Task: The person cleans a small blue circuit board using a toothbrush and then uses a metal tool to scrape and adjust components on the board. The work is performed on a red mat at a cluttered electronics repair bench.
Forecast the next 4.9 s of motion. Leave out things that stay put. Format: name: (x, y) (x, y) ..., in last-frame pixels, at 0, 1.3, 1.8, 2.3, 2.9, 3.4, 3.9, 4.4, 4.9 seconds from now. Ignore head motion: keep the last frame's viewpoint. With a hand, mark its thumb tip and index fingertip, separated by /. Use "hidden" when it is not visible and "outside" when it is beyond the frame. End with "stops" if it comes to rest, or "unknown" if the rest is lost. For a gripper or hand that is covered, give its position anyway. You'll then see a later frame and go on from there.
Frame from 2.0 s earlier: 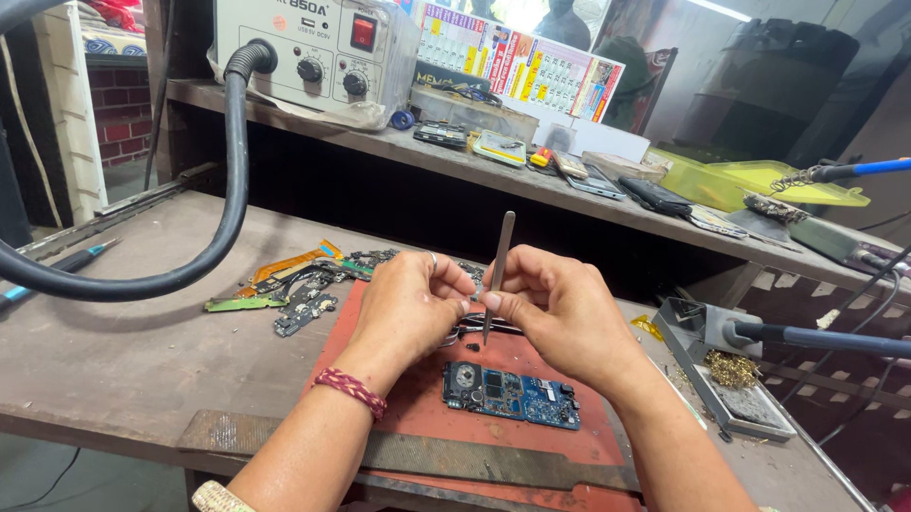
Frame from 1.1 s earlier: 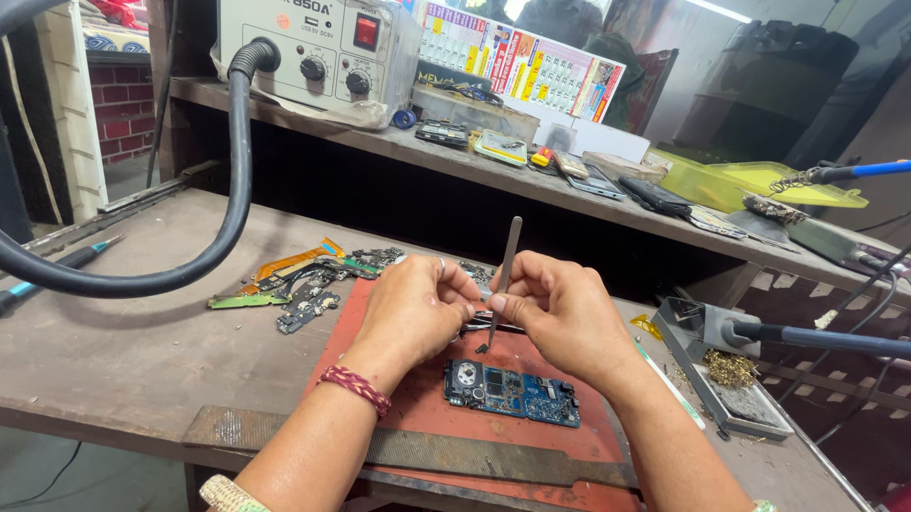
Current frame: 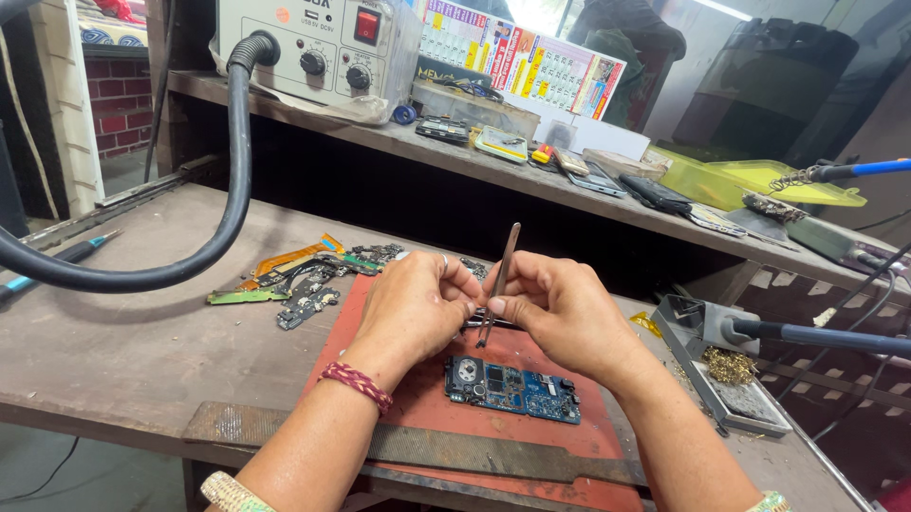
long steel tweezers: (500, 283) (506, 288) (505, 289) (510, 287) (522, 290) (521, 296) (527, 294) stops
tiny black component: (481, 343) (499, 359) (496, 365) (498, 363) (514, 364) stops
left hand: (468, 305)/(473, 300) (481, 334)/(482, 318) (474, 329)/(477, 313) (476, 329)/(479, 311) (463, 334)/(474, 325) (463, 344)/(471, 332) stops
right hand: (492, 307)/(486, 293) (497, 315)/(498, 308) (494, 313)/(502, 306) (496, 309)/(504, 303) (511, 314)/(527, 312) (509, 320)/(522, 318) (517, 317)/(522, 309) stops

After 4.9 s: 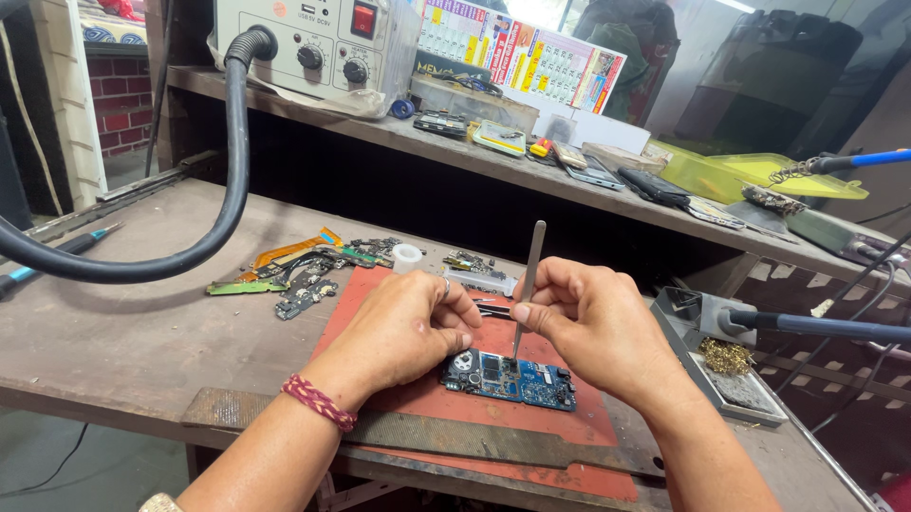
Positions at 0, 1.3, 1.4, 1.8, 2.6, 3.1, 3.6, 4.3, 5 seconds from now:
long steel tweezers: (528, 290) (525, 288) (525, 289) (530, 290) (589, 310) (584, 310) (579, 313) stops
tiny black component: (511, 364) (511, 364) (511, 364) (515, 363) (569, 387) (561, 387) stops
left hand: (461, 337)/(470, 328) (462, 335)/(471, 328) (462, 336)/(471, 329) (466, 335)/(471, 326) (481, 332)/(486, 317) (528, 391)/(529, 333) (524, 405)/(528, 346) (524, 404)/(525, 355) (524, 404)/(522, 353)
right hand: (516, 313)/(520, 305) (515, 311)/(517, 304) (514, 312)/(517, 304) (520, 315)/(522, 307) (575, 322)/(585, 324) (569, 322)/(581, 325) stops

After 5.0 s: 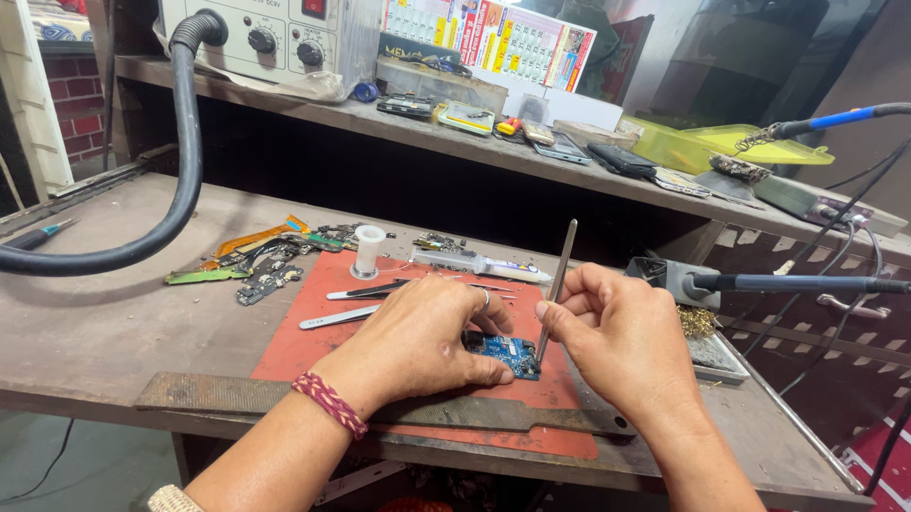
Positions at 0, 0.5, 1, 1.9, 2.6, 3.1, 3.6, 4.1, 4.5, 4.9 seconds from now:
long steel tweezers: (555, 293) (563, 293) (561, 295) (571, 290) (547, 290) (534, 291) (566, 288) (564, 296) (564, 299) (563, 290)
right hand: (541, 305)/(552, 304) (544, 304)/(557, 304) (544, 306)/(557, 306) (554, 302)/(564, 309) (535, 304)/(532, 301) (524, 313)/(522, 301) (551, 303)/(567, 309) (549, 310)/(563, 310) (546, 313)/(560, 314) (544, 305)/(557, 306)

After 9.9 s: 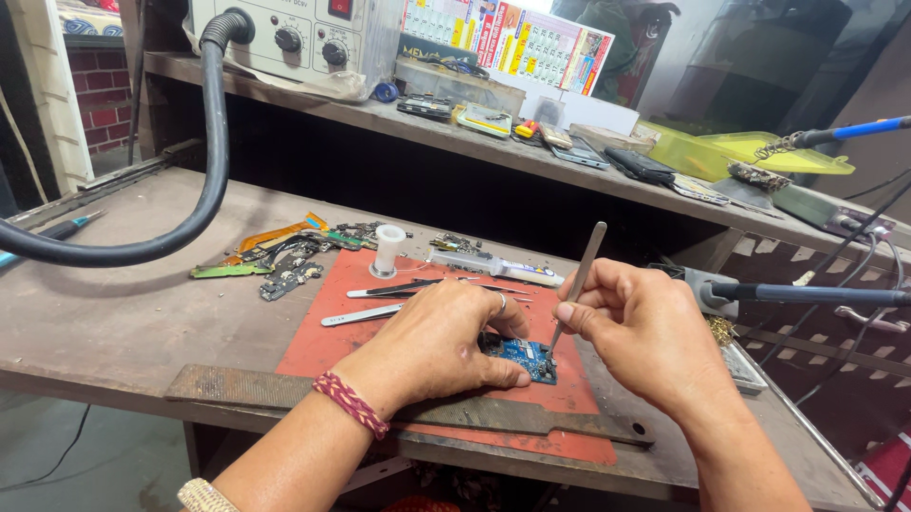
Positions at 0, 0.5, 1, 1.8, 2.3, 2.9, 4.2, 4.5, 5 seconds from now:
left hand: (522, 384)/(516, 343) (520, 383)/(514, 342) (521, 384)/(520, 345) (520, 387)/(536, 364) (522, 388)/(537, 354) (523, 386)/(530, 353) (520, 386)/(527, 352) (523, 385)/(529, 351) (525, 387)/(540, 359)

